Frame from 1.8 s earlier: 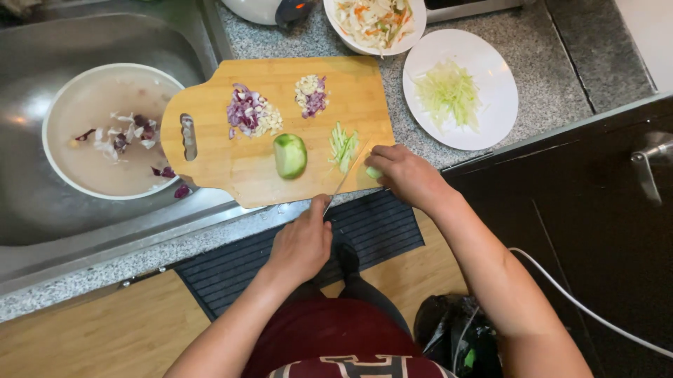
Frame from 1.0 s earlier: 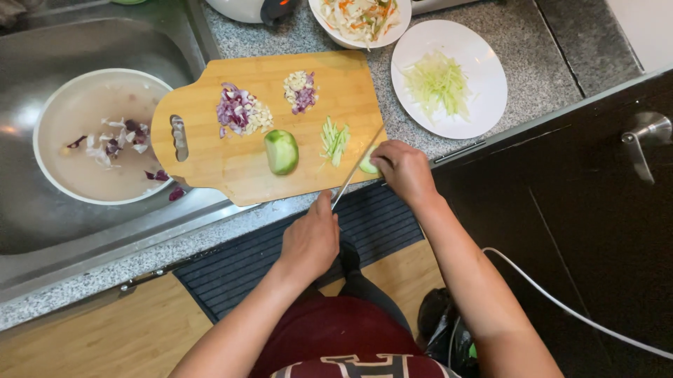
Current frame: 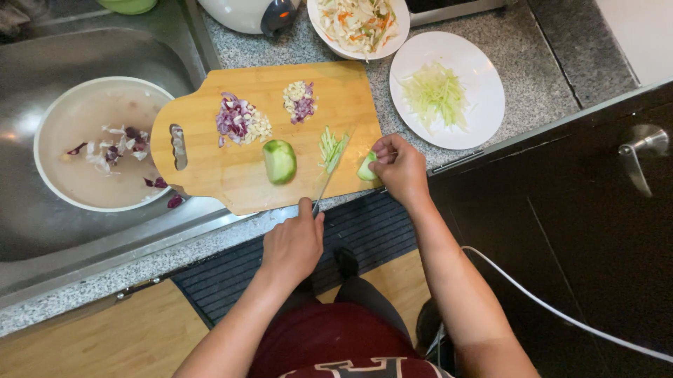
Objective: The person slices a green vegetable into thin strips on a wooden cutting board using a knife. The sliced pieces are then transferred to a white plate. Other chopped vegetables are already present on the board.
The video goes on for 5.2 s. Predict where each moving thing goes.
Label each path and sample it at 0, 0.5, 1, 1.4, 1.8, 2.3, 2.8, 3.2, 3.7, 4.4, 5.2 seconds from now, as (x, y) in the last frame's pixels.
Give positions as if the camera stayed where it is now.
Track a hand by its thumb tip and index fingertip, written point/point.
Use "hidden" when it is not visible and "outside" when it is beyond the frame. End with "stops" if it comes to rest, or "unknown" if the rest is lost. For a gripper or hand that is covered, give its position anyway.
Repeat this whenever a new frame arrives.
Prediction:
kitchen knife: (327, 177) (311, 173) (341, 151) (434, 99) (443, 88) (375, 120) (399, 128) (404, 130) (317, 151) (329, 169) (430, 105)
bunch of thin green vegetable strips: (332, 148) (329, 144) (352, 124) (439, 95) (445, 101) (430, 104) (440, 101) stops
left hand: (319, 216)/(307, 216) (303, 214)/(294, 223) (336, 193)/(321, 201) (416, 139)/(395, 143) (428, 126)/(406, 128) (369, 156)/(348, 160) (381, 166)/(361, 168) (381, 171)/(361, 172) (306, 206)/(292, 192) (310, 218)/(307, 207) (415, 140)/(403, 137)
right hand: (371, 168)/(375, 152) (318, 163)/(329, 131) (337, 134)/(349, 111) (442, 88)/(451, 73) (465, 75)/(458, 70) (443, 99)/(438, 91) (444, 107)/(448, 104) (457, 112)/(457, 105) (378, 145)/(376, 125) (345, 161)/(345, 139) (438, 83)/(439, 78)

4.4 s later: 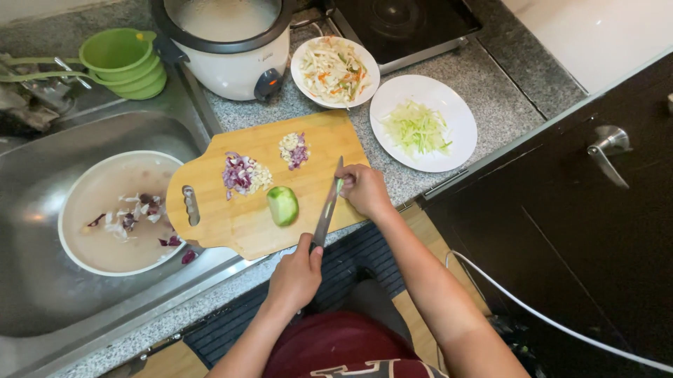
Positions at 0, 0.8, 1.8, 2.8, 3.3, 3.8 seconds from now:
kitchen knife: (329, 205) (409, 136) (336, 182) (348, 210) (346, 213) (351, 199)
left hand: (317, 251)/(314, 242) (401, 169)/(391, 167) (331, 222)/(322, 213) (330, 256)/(328, 239) (328, 254)/(326, 242) (336, 238)/(335, 233)
right hand: (343, 195)/(340, 175) (414, 115)/(415, 111) (366, 210)/(360, 184) (366, 198)/(364, 193) stops

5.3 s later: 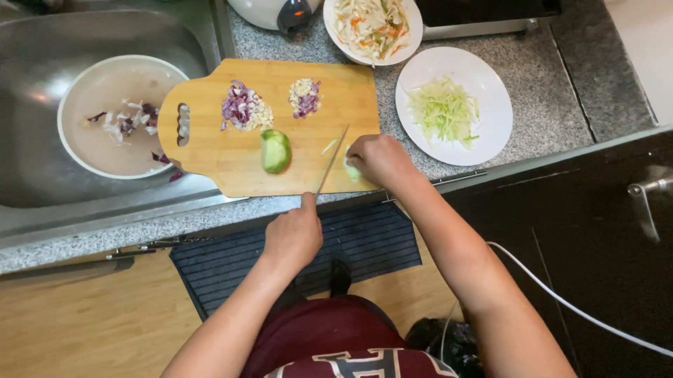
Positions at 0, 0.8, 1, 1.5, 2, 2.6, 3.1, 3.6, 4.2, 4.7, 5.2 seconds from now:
kitchen knife: (329, 168) (341, 169) (345, 157) (341, 169) (343, 166) (342, 166) (343, 160) (340, 155) (348, 161) (320, 143) (342, 162)
small green vegetable chunk: (352, 168) (359, 174) (356, 173) (354, 167) (352, 167) (353, 169) (350, 166) (350, 164) hidden hidden (366, 170)
left hand: (310, 219)/(306, 208) (320, 215)/(319, 211) (325, 204)/(324, 201) (319, 218)/(316, 213) (319, 213)/(316, 207) (319, 206)/(317, 201) (320, 204)/(317, 198) (319, 202)/(314, 197) (329, 208)/(324, 203) (304, 195)/(299, 190) (320, 208)/(316, 203)
right hand: (356, 162)/(352, 159) (351, 163)/(350, 159) (348, 163)/(348, 162) (349, 160)/(348, 162) (349, 160)/(350, 161) (348, 160)/(350, 161) (348, 161)/(349, 159) (349, 159)/(350, 159) (349, 161)/(352, 161) (345, 144)/(337, 140) (374, 167)/(369, 162)

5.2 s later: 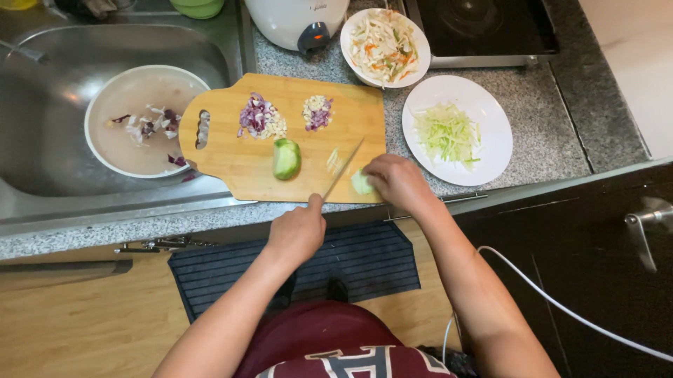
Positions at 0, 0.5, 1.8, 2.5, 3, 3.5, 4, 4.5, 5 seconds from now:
kitchen knife: (340, 174) (336, 173) (327, 167) (336, 174) (343, 179) (340, 180) (348, 187) (351, 180) (355, 178)
small green vegetable chunk: (363, 183) (362, 181) (374, 183) (366, 184) (377, 183) hidden hidden hidden hidden
left hand: (317, 217)/(313, 213) (316, 218)/(312, 212) (311, 213)/(307, 207) (318, 223)/(313, 216) (322, 229)/(316, 221) (318, 227)/(312, 220) (318, 229)/(319, 225) (321, 219)/(322, 217) (327, 218)/(328, 215)
right hand: (371, 180)/(366, 175) (367, 173)/(362, 166) (361, 159)/(353, 146) (363, 173)/(359, 167) (373, 198)/(373, 175) (369, 189)/(364, 177) (364, 183)/(362, 180) stops

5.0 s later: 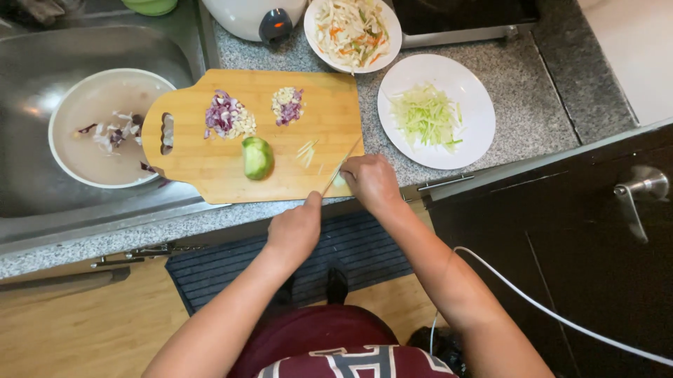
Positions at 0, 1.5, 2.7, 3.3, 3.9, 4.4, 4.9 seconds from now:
kitchen knife: (338, 171) (339, 174) (338, 176) (339, 174) (323, 159) (327, 168) (321, 164)
left hand: (310, 214)/(312, 211) (313, 210)/(311, 206) (312, 215)/(310, 211) (315, 207)/(313, 205) (299, 202)/(296, 198) (297, 210)/(299, 206) (294, 205)/(292, 201)
right hand: (346, 174)/(344, 173) (344, 173)/(343, 173) (342, 170)/(344, 170) (341, 170)/(345, 168) (336, 173)/(338, 172) (333, 170)/(336, 171) (335, 167)/(336, 173)

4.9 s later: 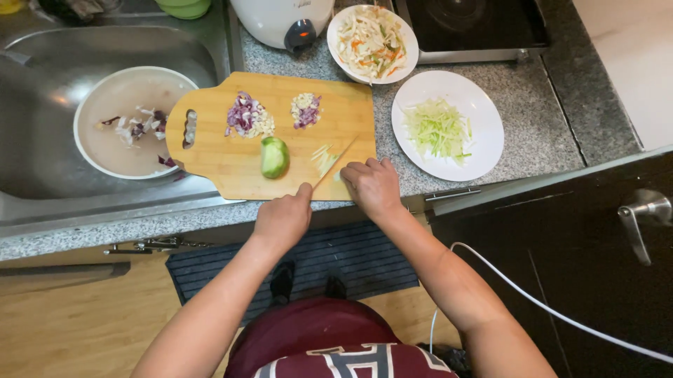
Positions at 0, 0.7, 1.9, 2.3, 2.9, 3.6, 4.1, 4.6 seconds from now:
kitchen knife: (331, 168) (338, 163) (337, 171) (335, 168) (340, 169) (325, 161) (344, 177) (332, 170)
small green vegetable chunk: hidden hidden hidden hidden hidden hidden (376, 182) (364, 172)
left hand: (303, 207)/(301, 202) (310, 206)/(306, 201) (311, 210)/(309, 208) (308, 209)/(304, 206) (308, 207)/(307, 205) (301, 206)/(296, 201) (317, 216)/(314, 212) (311, 211)/(308, 205)
right hand: (345, 172)/(346, 177) (344, 171)/(342, 175) (344, 172)/(342, 174) (345, 171)/(343, 176) (343, 171)/(342, 176) (352, 170)/(349, 169) (373, 197)/(377, 174) (363, 173)/(371, 160)

